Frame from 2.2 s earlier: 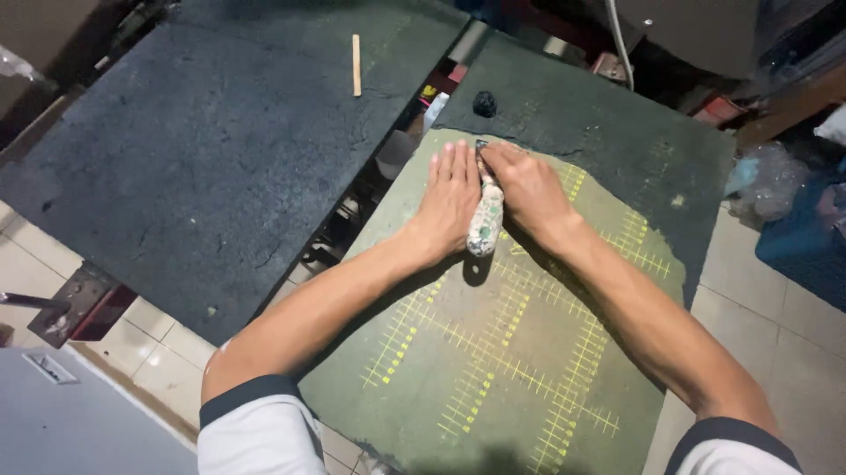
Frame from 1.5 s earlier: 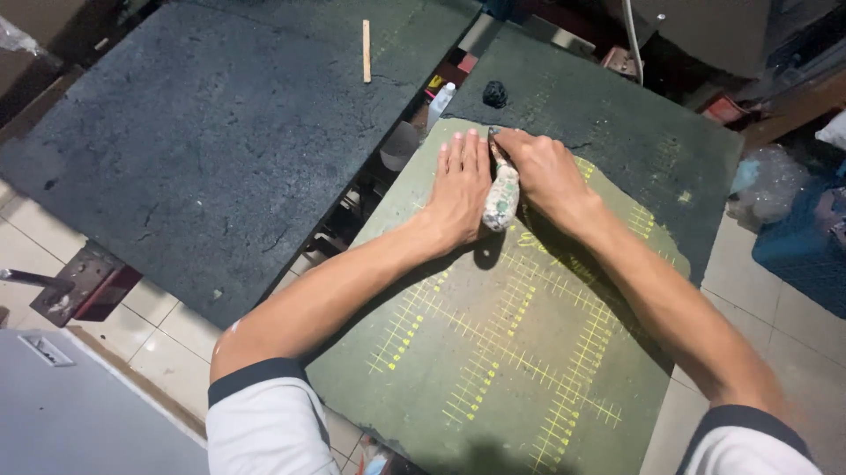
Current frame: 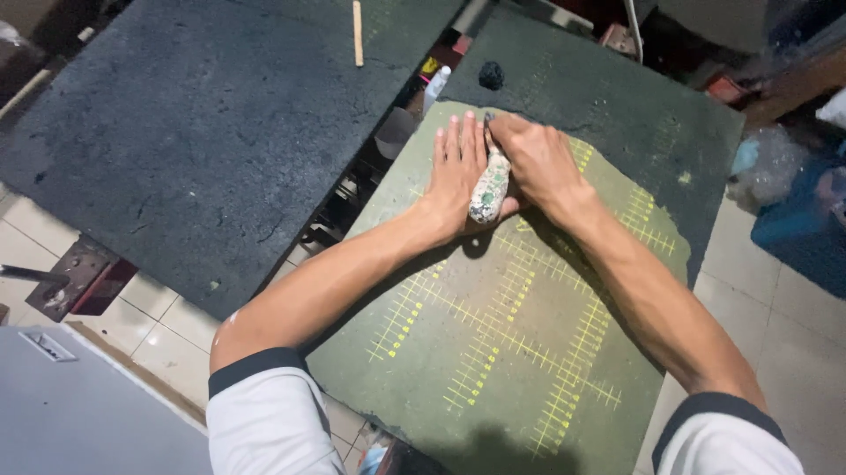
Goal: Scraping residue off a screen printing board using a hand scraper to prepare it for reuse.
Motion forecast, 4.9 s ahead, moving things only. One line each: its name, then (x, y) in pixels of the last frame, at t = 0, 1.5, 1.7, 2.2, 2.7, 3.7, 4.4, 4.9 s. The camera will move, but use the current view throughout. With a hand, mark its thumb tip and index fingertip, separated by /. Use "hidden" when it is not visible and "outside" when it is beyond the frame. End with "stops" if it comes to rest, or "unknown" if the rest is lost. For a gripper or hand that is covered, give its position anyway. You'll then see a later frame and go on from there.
right hand: (501, 139)/(497, 139) (492, 134)/(492, 138) (487, 130)/(492, 132) (497, 131)/(491, 127) (491, 130)/(492, 131) (502, 127)/(498, 128) (502, 135)/(498, 139) (497, 136)/(495, 134)

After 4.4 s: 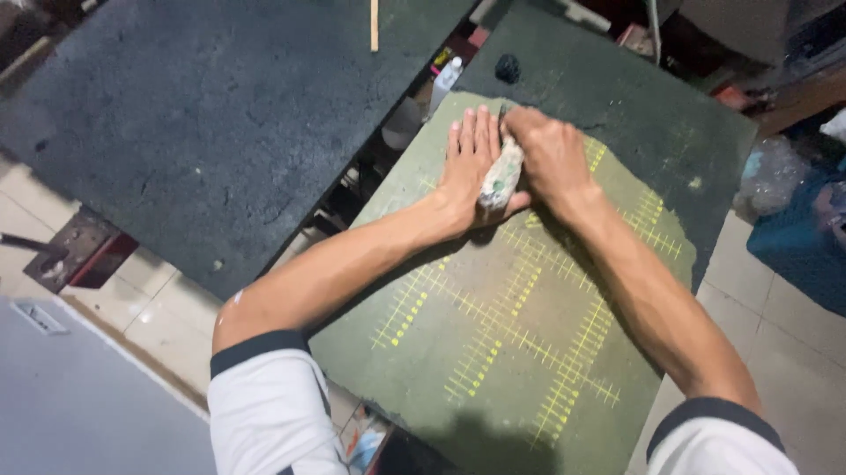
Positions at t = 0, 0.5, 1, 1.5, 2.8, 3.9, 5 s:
right hand: (515, 135)/(511, 139) (511, 135)/(508, 134) (503, 127)/(498, 126) (511, 132)/(500, 123) (498, 123)/(494, 119) (499, 133)/(497, 127) (498, 130)/(489, 127)

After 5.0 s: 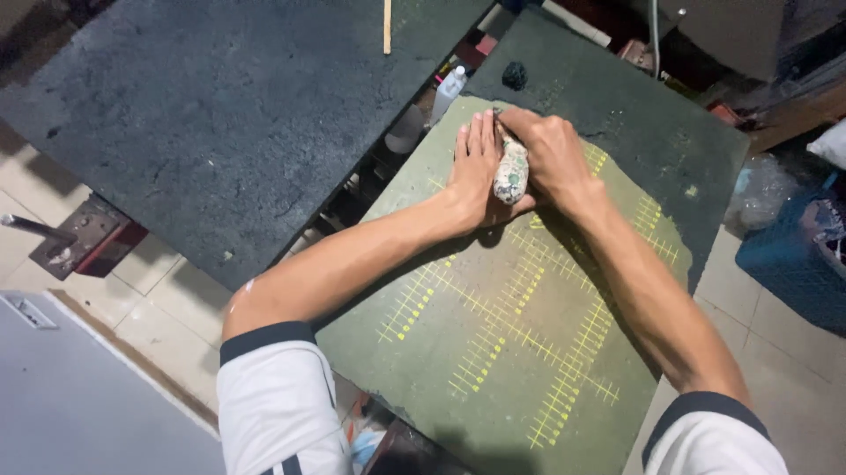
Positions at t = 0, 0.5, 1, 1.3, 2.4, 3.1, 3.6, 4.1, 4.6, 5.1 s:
paint-stained hand scraper with white handle: (513, 156) (513, 144) (515, 146) (515, 147) (518, 144) (518, 144) (519, 138) (510, 143) stops
right hand: (509, 127)/(500, 124) (508, 112)/(499, 114) (513, 116)/(501, 114) (513, 119)/(500, 114) (515, 112)/(500, 107) (510, 114)/(500, 110) (509, 109)/(500, 108) (507, 110)/(501, 116) (509, 115)/(496, 104) (503, 113)/(494, 103)

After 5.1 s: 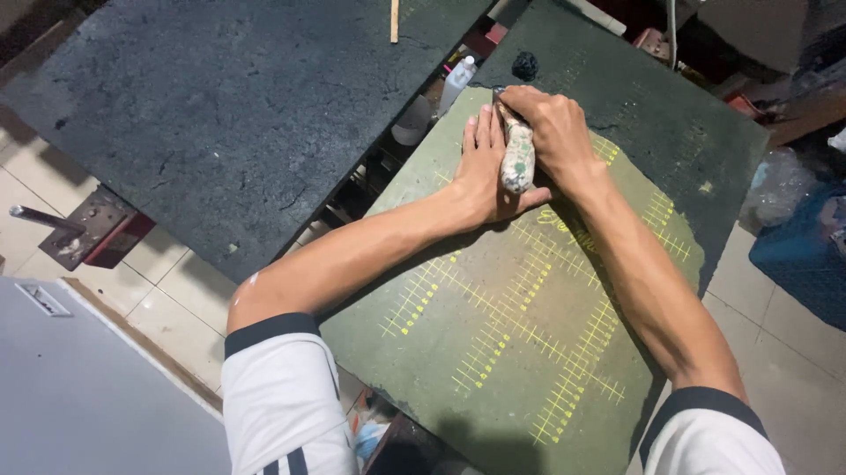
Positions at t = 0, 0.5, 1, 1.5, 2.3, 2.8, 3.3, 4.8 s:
paint-stained hand scraper with white handle: (518, 140) (513, 139) (518, 143) (517, 141) (516, 144) (522, 133) (525, 146) (657, 86)
left hand: (551, 194)/(509, 113) (546, 194)/(510, 113) (549, 194)/(508, 112) (548, 193)/(508, 109) (551, 196)/(507, 115) (552, 195)/(505, 112) (553, 197)/(506, 114) (571, 150)/(549, 87)
right hand: (511, 109)/(502, 99) (514, 106)/(504, 105) (515, 107)/(503, 102) (529, 106)/(506, 100) (508, 108)/(497, 102) (512, 109)/(500, 99) (515, 110)/(499, 100) (596, 66)/(594, 37)

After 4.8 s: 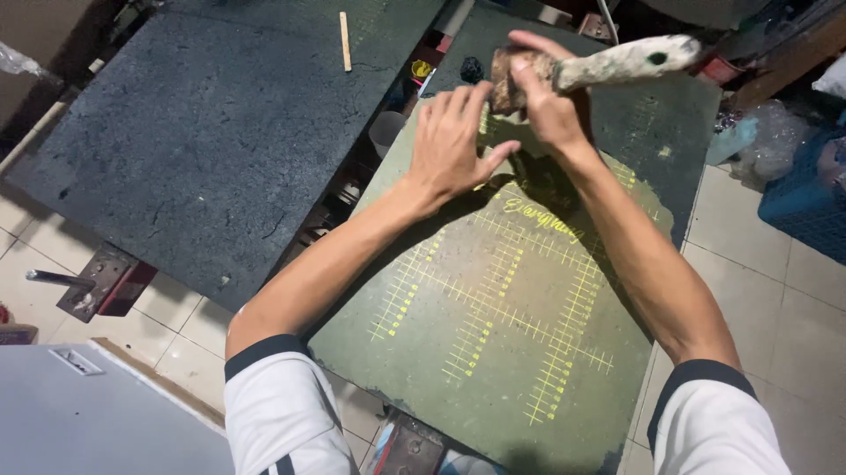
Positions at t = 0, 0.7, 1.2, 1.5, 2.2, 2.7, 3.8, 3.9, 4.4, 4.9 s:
paint-stained hand scraper with white handle: (575, 71) (538, 130) (525, 137) (524, 139) (542, 142) (579, 163) (532, 160) (532, 162) (526, 161) (519, 159)
left hand: (516, 142)/(484, 88) (472, 100)/(474, 90) (477, 100)/(477, 93) (475, 99)/(476, 93) (472, 100)/(475, 91) (532, 169)/(521, 127) (541, 184)/(511, 125) (537, 185)/(512, 126) (544, 200)/(513, 130) (543, 184)/(524, 126)
right hand: (517, 63)/(510, 38) (500, 111)/(505, 72) (517, 89)/(515, 74) (520, 85)/(512, 75) (502, 115)/(497, 91) (564, 143)/(551, 120) (536, 137)/(530, 119) (541, 138)/(529, 123) (539, 131)/(528, 118) (536, 126)/(524, 115)

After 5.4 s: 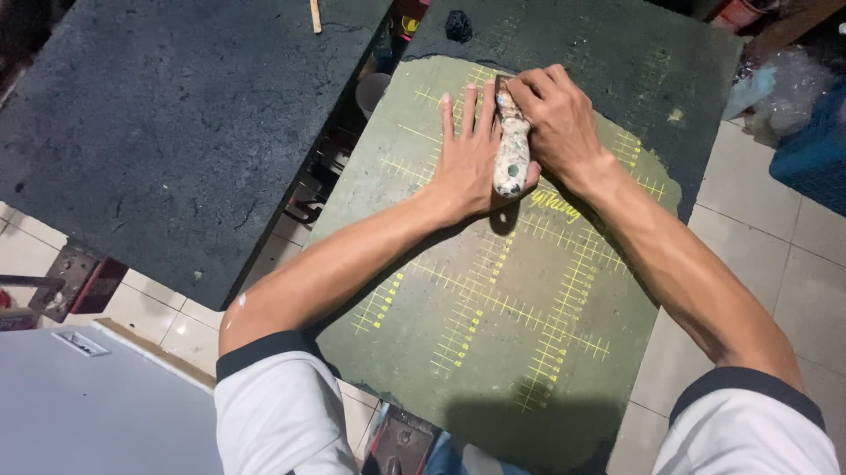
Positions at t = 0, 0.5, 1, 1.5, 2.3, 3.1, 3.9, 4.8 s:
paint-stained hand scraper with white handle: (513, 135) (510, 129) (508, 126) (501, 130) (502, 122) (498, 118) (490, 117) (490, 121)
left hand: (542, 164)/(510, 93) (543, 168)/(509, 91) (547, 174)/(510, 92) (548, 180)/(513, 95) (544, 181)/(505, 98) (555, 192)/(496, 94) (551, 189)/(495, 96) (543, 190)/(495, 100)
right hand: (512, 93)/(515, 81) (518, 90)/(513, 80) (511, 90)/(511, 74) (509, 92)/(502, 82) (505, 97)/(500, 83) (495, 95)/(492, 84) (499, 91)/(492, 82) (507, 90)/(502, 82)

